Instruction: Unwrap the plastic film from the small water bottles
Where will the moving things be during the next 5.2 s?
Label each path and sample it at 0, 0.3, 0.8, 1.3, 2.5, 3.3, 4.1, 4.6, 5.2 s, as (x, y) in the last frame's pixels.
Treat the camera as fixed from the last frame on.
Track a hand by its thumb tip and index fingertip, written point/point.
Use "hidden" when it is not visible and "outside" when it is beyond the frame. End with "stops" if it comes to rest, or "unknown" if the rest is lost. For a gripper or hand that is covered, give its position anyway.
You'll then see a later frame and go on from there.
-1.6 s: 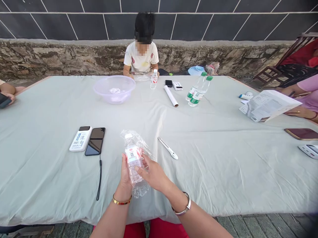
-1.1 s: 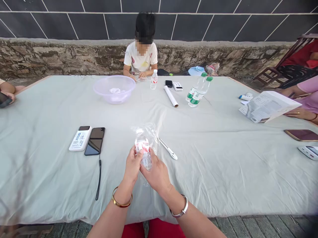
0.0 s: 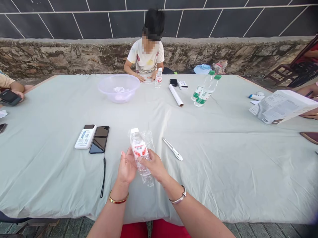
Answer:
small water bottle with red label: (141, 153) (140, 155) (139, 152) (136, 151) (148, 158) (168, 121) stops
clear plastic film: (143, 157) (142, 159) (141, 157) (141, 150) (134, 162) (135, 155) (137, 159) (136, 170) (138, 152)
left hand: (123, 149)/(136, 144) (131, 150)/(141, 149) (139, 153)/(137, 150) (132, 149)/(132, 153) (125, 149)/(125, 156) (130, 154)/(133, 158) (126, 155)/(128, 158) (120, 155)/(120, 161) (111, 155)/(103, 146)
right hand: (137, 157)/(139, 154) (138, 157)/(138, 154) (137, 158)/(139, 155) (135, 163)/(138, 155) (152, 158)/(146, 160) (158, 127)/(168, 121) (144, 163)/(149, 146) (145, 163)/(151, 146) (166, 155)/(164, 152)

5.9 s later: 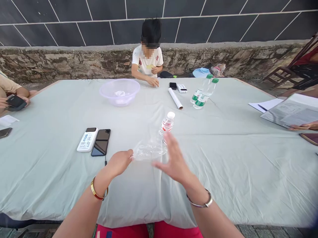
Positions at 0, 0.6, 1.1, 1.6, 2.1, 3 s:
small water bottle with red label: (167, 124) (167, 124) (167, 124) (168, 125) (167, 118) (166, 97)
clear plastic film: (148, 149) (135, 161) (137, 156) (125, 149) (126, 138) (120, 97)
left hand: (135, 160)/(132, 160) (128, 144)/(123, 142) (137, 150)/(133, 148) (123, 143)/(121, 138) (125, 132)/(125, 132) (134, 105)/(134, 105)
right hand: (155, 159)/(161, 135) (143, 184)/(142, 182) (139, 161)/(136, 152) (166, 135)/(174, 125) (161, 125)/(166, 122) (163, 107)/(170, 104)

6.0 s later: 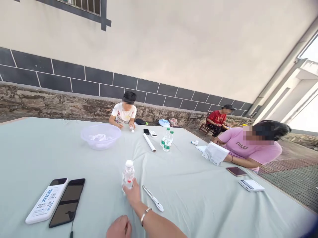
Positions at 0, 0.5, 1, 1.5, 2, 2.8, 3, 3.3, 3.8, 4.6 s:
small water bottle with red label: (128, 177) (139, 219) (140, 203) (138, 200) (136, 200) (136, 199) (137, 201) (130, 202) (129, 199) (122, 200)
clear plastic film: (128, 178) (139, 222) (141, 206) (139, 202) (137, 202) (137, 202) (138, 203) (135, 201) (134, 201) (131, 200)
white utility knife: (154, 198) (154, 198) (147, 195) (149, 192) (156, 229) (149, 192) stops
left hand: (125, 219)/(126, 227) (130, 221)/(123, 208) (126, 208)/(125, 206) (124, 201)/(122, 209) (122, 201)/(120, 211) (123, 200)/(121, 211) (123, 200)/(121, 211) (116, 200)/(121, 201) (116, 201)/(118, 202) (105, 198)/(117, 198)
right hand: (125, 185)/(128, 180) (126, 226)/(129, 214) (151, 200)/(151, 198) (152, 193)/(149, 189) (159, 226)/(156, 229) (139, 195)/(138, 195) (129, 197)/(132, 204) (137, 193)/(138, 202) (134, 190)/(134, 199) (131, 202)/(134, 207)

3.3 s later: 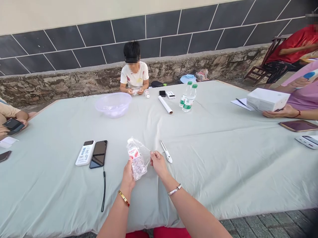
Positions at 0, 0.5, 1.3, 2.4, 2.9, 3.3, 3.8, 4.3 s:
small water bottle with red label: (136, 159) (133, 157) (128, 158) (129, 164) (133, 162) (135, 165) (130, 161) (133, 162)
clear plastic film: (139, 159) (137, 158) (135, 158) (141, 165) (143, 164) (144, 166) (142, 162) (145, 166)
left hand: (132, 156)/(138, 157) (130, 157)/(134, 158) (122, 155)/(133, 155) (123, 158)/(131, 159) (134, 157)/(136, 157) (135, 159)/(134, 159) (125, 157)/(130, 157) (128, 157)/(134, 160)
right hand: (151, 151)/(153, 158) (148, 149)/(149, 155) (146, 158)/(149, 161) (153, 160)/(157, 162) (155, 159)/(158, 161) (155, 160)/(157, 162) (156, 159)/(158, 161) (157, 152)/(157, 149)

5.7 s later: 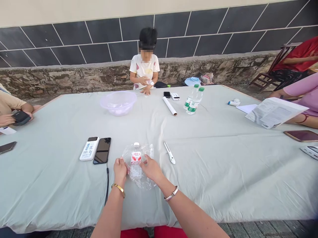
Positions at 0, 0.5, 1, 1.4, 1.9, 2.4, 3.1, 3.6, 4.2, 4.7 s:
small water bottle with red label: (136, 161) (137, 160) (136, 160) (135, 161) (133, 158) (133, 160) (135, 161) (157, 149) (159, 139) (159, 139)
clear plastic film: (140, 166) (139, 166) (140, 166) (138, 167) (139, 166) (136, 164) (133, 167) (131, 170) (138, 172) (138, 177)
left hand: (123, 156)/(124, 163) (129, 162)/(127, 170) (130, 170)/(127, 172) (134, 175)/(129, 175) (128, 177)/(126, 173) (120, 165)/(117, 163) (123, 162)/(120, 165) (113, 161)/(113, 165) (122, 160)/(120, 151) (125, 176)/(121, 157)
right hand: (139, 162)/(143, 155) (134, 160)/(141, 153) (133, 159)/(139, 159) (131, 160)/(138, 154) (128, 159)/(138, 149) (128, 160)/(138, 148) (130, 160)/(140, 149) (157, 151)/(154, 146) (149, 152)/(154, 137) (146, 172)/(138, 167)

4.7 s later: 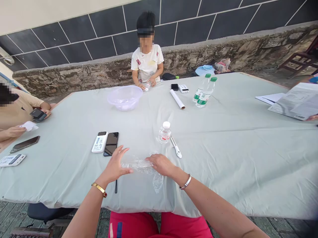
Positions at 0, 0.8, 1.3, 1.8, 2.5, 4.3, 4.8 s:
small water bottle with red label: (164, 133) (164, 133) (164, 133) (166, 135) (167, 113) (151, 93) (151, 94)
clear plastic film: (145, 169) (137, 161) (145, 149) (132, 135) (121, 94) (125, 99) (125, 99)
left hand: (133, 167)/(129, 150) (130, 142)/(128, 142) (141, 141)/(139, 142) (133, 133)/(128, 132) (127, 95)/(118, 93) (183, 176)/(185, 182) unknown
right hand: (153, 164)/(145, 160) (142, 173)/(142, 168) (145, 152)/(144, 147) (166, 145)/(175, 134) (163, 119)/(167, 118) (150, 146)/(147, 146) (150, 103)/(159, 100)

